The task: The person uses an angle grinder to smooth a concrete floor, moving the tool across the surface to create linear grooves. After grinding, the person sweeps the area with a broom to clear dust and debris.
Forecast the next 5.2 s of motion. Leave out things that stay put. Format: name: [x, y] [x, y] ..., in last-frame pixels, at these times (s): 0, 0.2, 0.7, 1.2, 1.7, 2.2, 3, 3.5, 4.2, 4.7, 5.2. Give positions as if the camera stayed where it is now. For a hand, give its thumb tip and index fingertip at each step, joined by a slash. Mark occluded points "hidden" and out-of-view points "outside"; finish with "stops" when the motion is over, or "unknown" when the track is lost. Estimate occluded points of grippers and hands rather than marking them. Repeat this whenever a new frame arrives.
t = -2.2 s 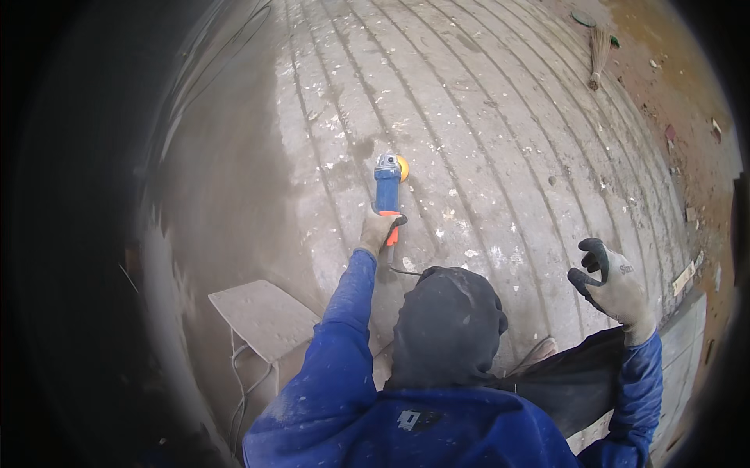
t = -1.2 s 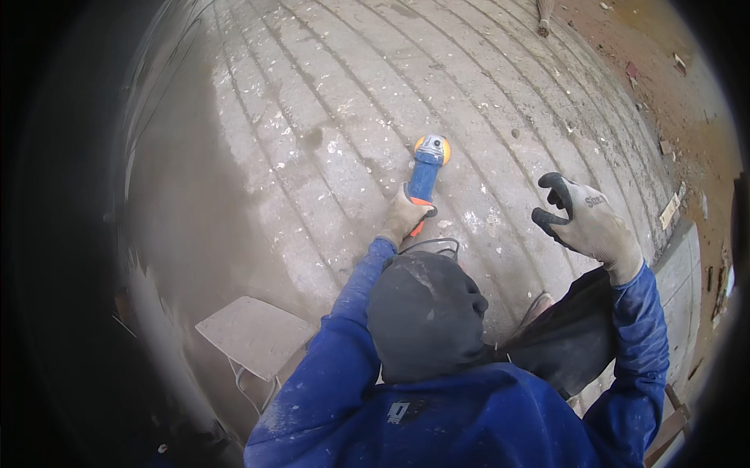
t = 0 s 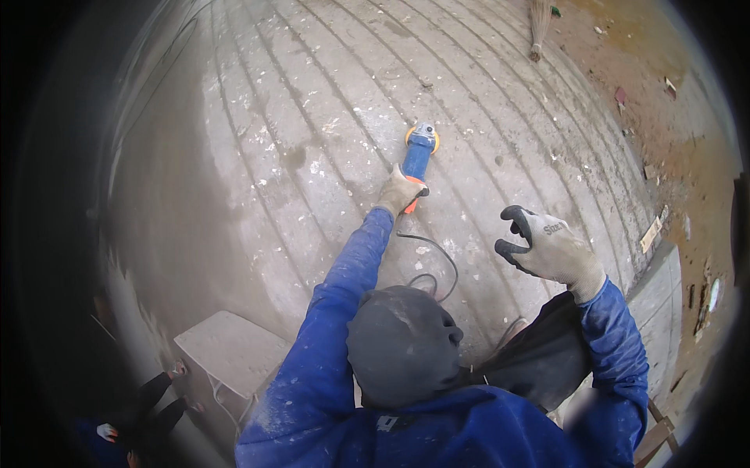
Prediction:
blue and orange corded angle grinder: [417, 161] [439, 177] [430, 137] [500, 200] [451, 113] [535, 199] [376, 143] [458, 192] [310, 156] [305, 147] [311, 152]
left hand: [425, 190]/[400, 169] [441, 205]/[420, 180] [438, 163]/[419, 148] [490, 228]/[479, 197] [466, 138]/[445, 128] [524, 221]/[515, 192] [389, 168]/[368, 154] [457, 223]/[439, 197] [328, 171]/[309, 169] stops
right hand: [504, 246]/[511, 218] [524, 254]/[533, 227] [557, 272]/[568, 248] [553, 262]/[562, 237] [580, 291]/[594, 261] [562, 278]/[576, 249] [540, 266]/[549, 239] [548, 261]/[559, 234] [568, 281]/[579, 255] [548, 267]/[557, 241] [536, 258]/[544, 231]

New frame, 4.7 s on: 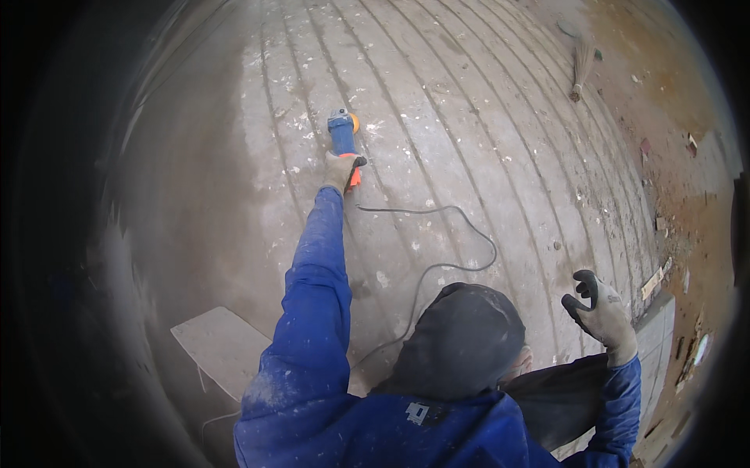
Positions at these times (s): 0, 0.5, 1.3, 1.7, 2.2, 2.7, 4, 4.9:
blue and orange corded angle grinder: [343, 143] [349, 149] [358, 151] [286, 140] [384, 143] [306, 153] [275, 197] [379, 218]
left hand: [365, 167]/[345, 164] [361, 168]/[341, 161] [365, 171]/[349, 162] [303, 144]/[295, 153] [392, 168]/[366, 153] [321, 162]/[310, 166] [290, 216]/[278, 208] [386, 248]/[369, 223]
right hand: [567, 301]/[579, 278] [560, 291]/[570, 268] [569, 297]/[580, 274] [595, 330]/[605, 312] [574, 299]/[582, 282] [594, 330]/[602, 313] [424, 269]/[419, 238] [468, 308]/[469, 303]

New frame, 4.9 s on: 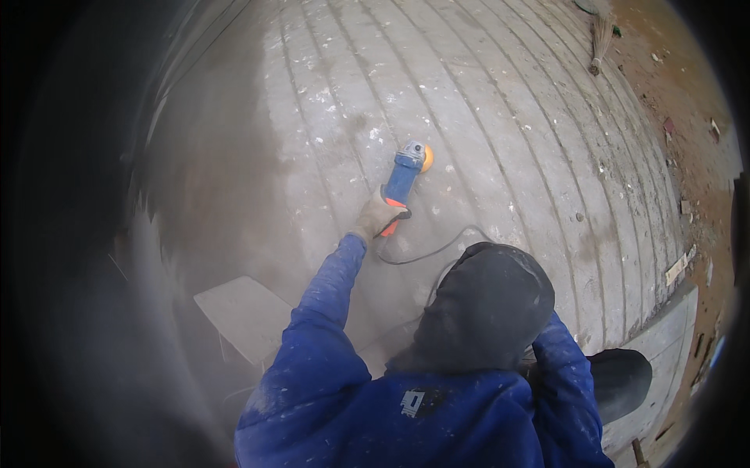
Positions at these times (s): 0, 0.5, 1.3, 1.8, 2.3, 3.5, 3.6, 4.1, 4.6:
blue and orange corded angle grinder: [401, 185] [364, 209] [498, 191] [541, 174] [507, 122] [492, 121] [496, 132] [487, 121] [501, 127]
left hand: [408, 214]/[392, 191] [379, 230]/[365, 220] [495, 221]/[484, 196] [537, 195]/[529, 175] [508, 146]/[499, 132] [494, 145]/[486, 130] [494, 154]/[487, 139] [490, 145]/[480, 131] [504, 154]/[493, 139]
right hand: [490, 280]/[491, 276] [490, 283]/[490, 279] [497, 279]/[493, 275] [526, 280]/[522, 274] [518, 263]/[525, 256] [522, 279]/[529, 278] [519, 276]/[527, 275] [517, 272]/[526, 268] [520, 275]/[531, 270]

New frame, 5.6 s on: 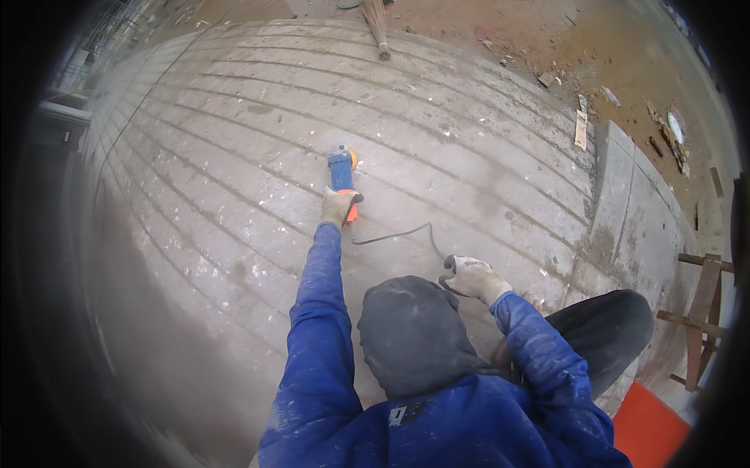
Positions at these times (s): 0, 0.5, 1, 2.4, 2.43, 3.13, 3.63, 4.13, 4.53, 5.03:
blue and orange corded angle grinder: [342, 180] [442, 197] [438, 157] [508, 193] [503, 193] [476, 146] [478, 163] [529, 176] [563, 191] [536, 161]
left hand: [359, 197]/[341, 192] [446, 225]/[430, 207] [430, 213]/[399, 182] [473, 160]/[421, 122] [503, 170]/[458, 122] [590, 207]/[586, 167] [597, 195]/[595, 166] [592, 198]/[591, 170] [582, 198]/[584, 164] [589, 187]/[587, 161]
right hand: [442, 280]/[452, 264] [433, 214]/[441, 207] [432, 148]/[425, 150] [493, 188]/[498, 194] [487, 189]/[491, 194] [465, 146]/[470, 152] [468, 162]/[472, 166] [520, 169]/[521, 177] [560, 180]/[558, 189] [528, 154]/[529, 162]

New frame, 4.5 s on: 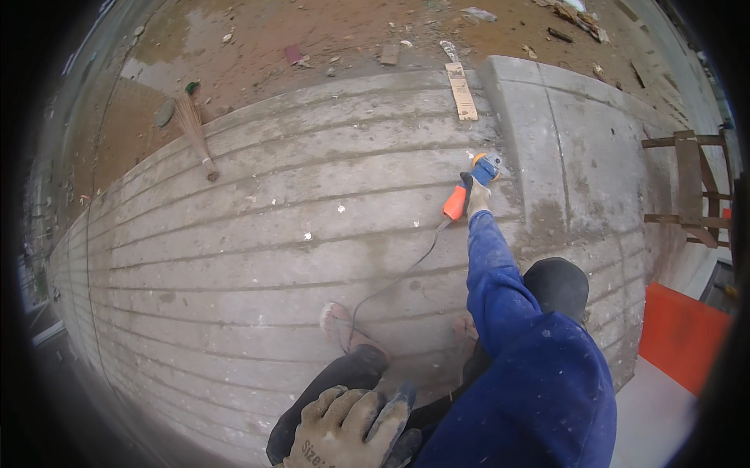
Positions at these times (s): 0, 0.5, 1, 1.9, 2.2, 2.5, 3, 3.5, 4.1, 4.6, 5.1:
blue and orange corded angle grinder: [473, 183] [424, 172] [486, 170] [489, 193] [490, 205] [488, 214] [412, 195] [343, 186] [427, 146] [344, 160] [392, 141]
left hand: [404, 440]/[403, 394] [405, 439]/[408, 386] [375, 445]/[377, 399] [411, 441]/[416, 391] [413, 439]/[415, 389] [415, 436]/[415, 384] [406, 439]/[405, 391] [388, 447]/[386, 397] [353, 439]/[353, 390] [335, 430]/[340, 390] [324, 439]/[323, 400]
right hand: [463, 174]/[466, 182] [411, 173]/[418, 177] [475, 162]/[475, 164] [478, 184]/[481, 191] [478, 193]/[480, 201] [477, 199]/[478, 207] [397, 195]/[402, 199] [332, 192]/[343, 193] [413, 141]/[418, 145] [335, 165]/[345, 165] [381, 140]/[384, 141]

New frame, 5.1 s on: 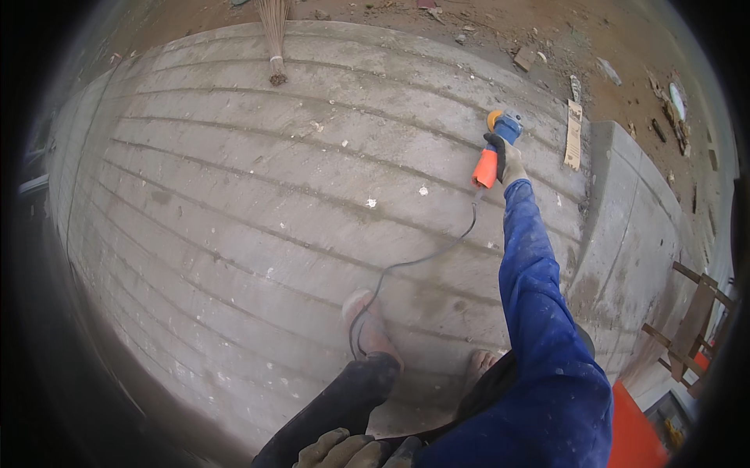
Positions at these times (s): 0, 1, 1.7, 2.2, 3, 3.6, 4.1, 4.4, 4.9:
blue and orange corded angle grinder: [497, 145] [382, 125] [272, 272] [387, 211] [476, 209] [328, 221] [443, 186] [373, 193] [236, 242]
left hand: outside/[399, 452] outside/[404, 464] outside/[435, 464] outside outside [347, 465]/[317, 418] [279, 317]/[242, 318] [287, 315]/[250, 319] [288, 319]/[253, 323]
right hand: [488, 138]/[488, 139] [364, 128]/[370, 135] [272, 287]/[283, 272] [370, 222]/[380, 218] [457, 206]/[462, 209] [320, 234]/[333, 226] [431, 189]/[433, 189] [365, 214]/[378, 206] [234, 260]/[247, 242]

